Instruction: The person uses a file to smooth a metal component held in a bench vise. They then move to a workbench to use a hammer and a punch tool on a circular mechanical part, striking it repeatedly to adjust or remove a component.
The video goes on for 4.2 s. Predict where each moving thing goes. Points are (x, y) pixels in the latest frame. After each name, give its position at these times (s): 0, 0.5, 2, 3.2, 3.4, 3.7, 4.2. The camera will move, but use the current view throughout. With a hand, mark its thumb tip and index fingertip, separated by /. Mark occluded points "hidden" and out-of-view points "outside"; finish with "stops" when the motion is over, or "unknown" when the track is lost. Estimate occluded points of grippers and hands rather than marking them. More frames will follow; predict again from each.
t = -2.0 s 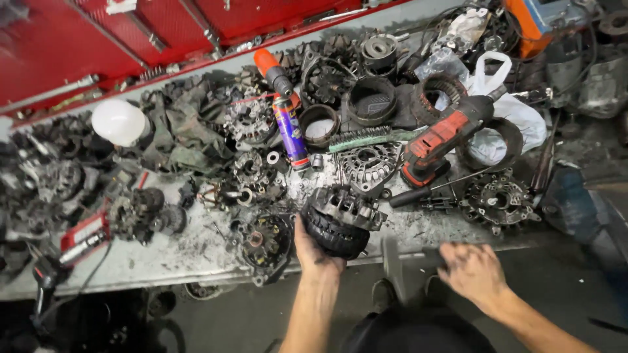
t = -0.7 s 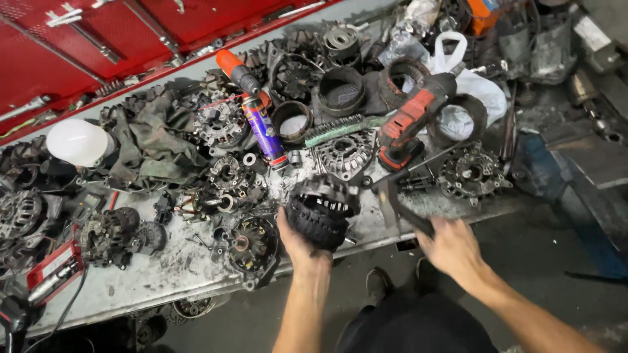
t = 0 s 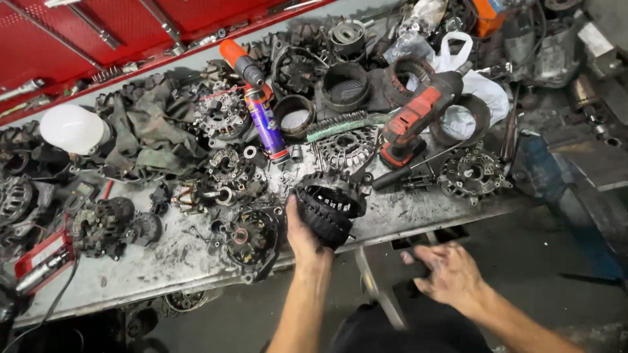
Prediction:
hammer with black handle: (394, 279) (387, 230) (387, 205) (367, 171) (367, 169) (367, 179) (386, 171)
black stator ring: (323, 218) (321, 220) (308, 208) (316, 212) (315, 213) (313, 211) (320, 220)
dark alternator end housing: (334, 190) (329, 187) (329, 193) (337, 192) (338, 192) (334, 191) (343, 199)
left hand: (293, 201)/(305, 198) (299, 197)/(313, 210) (348, 224)/(333, 235) (350, 237)/(335, 239) (350, 241)/(333, 245) stops
right hand: (419, 267)/(416, 253) (414, 254)/(422, 242) (398, 215)/(408, 203) (397, 183)/(407, 164) (397, 180)/(402, 161) (402, 193)/(403, 171) (408, 196)/(418, 181)

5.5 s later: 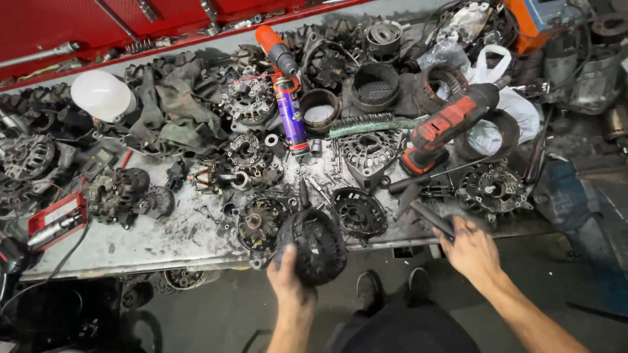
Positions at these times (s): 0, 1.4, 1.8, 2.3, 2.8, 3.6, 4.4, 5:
hammer with black handle: (422, 209) (406, 186) stops
black stator ring: (313, 247) (352, 264) (367, 267) (367, 287) (315, 308) (240, 318) (251, 310) (237, 321)
dark-handled pliers: (406, 183) (377, 210) (393, 210) (402, 231) (328, 252) (235, 283) (200, 282) (143, 299)
left hand: (292, 249)/(294, 243) (316, 260)/(335, 256) (332, 263)/(348, 262) (343, 288)/(353, 291) (285, 311)/(295, 313) (213, 318)/(231, 317) (212, 316)/(229, 310) (199, 327)/(219, 325)
right hand: (438, 232)/(454, 222) (372, 232)/(364, 217) (381, 234)/(374, 224) (398, 256)/(382, 240) (346, 265)/(342, 254) (297, 268)/(272, 269) (274, 275)/(259, 258) (241, 289)/(238, 274)

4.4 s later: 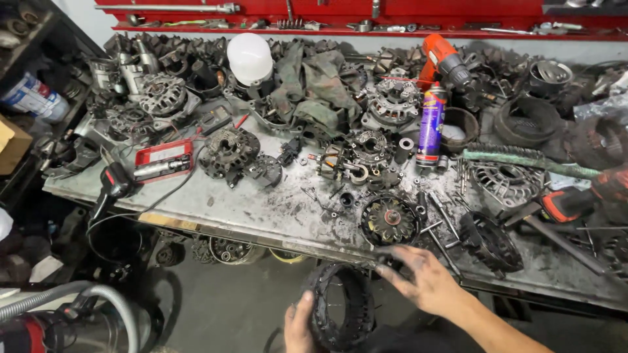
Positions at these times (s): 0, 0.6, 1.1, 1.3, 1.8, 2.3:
black stator ring: (341, 307) (343, 313) (346, 316) (346, 317) (345, 320) (347, 326)
dark-handled pliers: (389, 262) (379, 262) (377, 266) (383, 263) (383, 281) (383, 284)
left hand: (304, 299)/(315, 299) (303, 306)/(321, 311) (301, 304)/(317, 322) (301, 306)/(319, 319) (303, 312)/(318, 319) (303, 318)/(319, 322)
right hand: (391, 280)/(381, 258) (377, 283)/(365, 267) (374, 284)/(367, 278) (386, 284)/(373, 283) (385, 290)/(373, 274) (381, 294)/(372, 278)

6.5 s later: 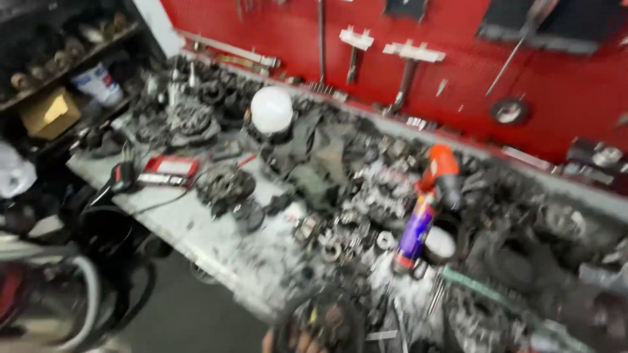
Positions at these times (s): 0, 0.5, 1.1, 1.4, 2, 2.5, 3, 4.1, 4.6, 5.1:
black stator ring: (319, 324) outside outside outside outside outside outside outside outside outside
left hand: (273, 331)/(289, 343) outside outside outside outside outside outside outside outside outside
right hand: (625, 162)/(602, 146) outside outside outside outside outside outside outside outside outside

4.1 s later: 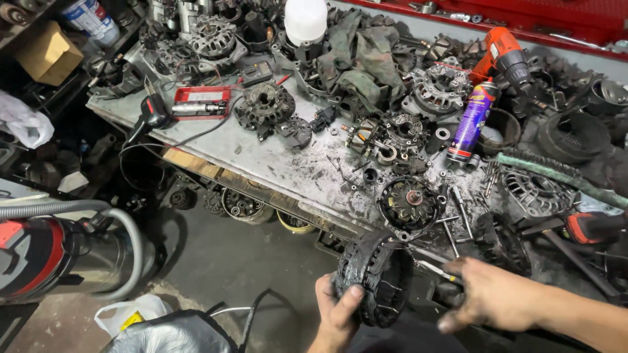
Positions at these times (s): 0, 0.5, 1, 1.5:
black stator ring: (374, 278) (385, 284) (394, 295) (388, 302)
side cutters with black and yellow handles: (442, 274) (437, 301) (456, 297) (470, 276)
left hand: (356, 292)/(361, 292) (360, 290)/(366, 290) (364, 265)/(376, 274) (353, 266)/(369, 276)
right hand: (447, 328)/(477, 314) (464, 333)/(457, 322) (480, 308)/(483, 296) (485, 258)/(488, 251)

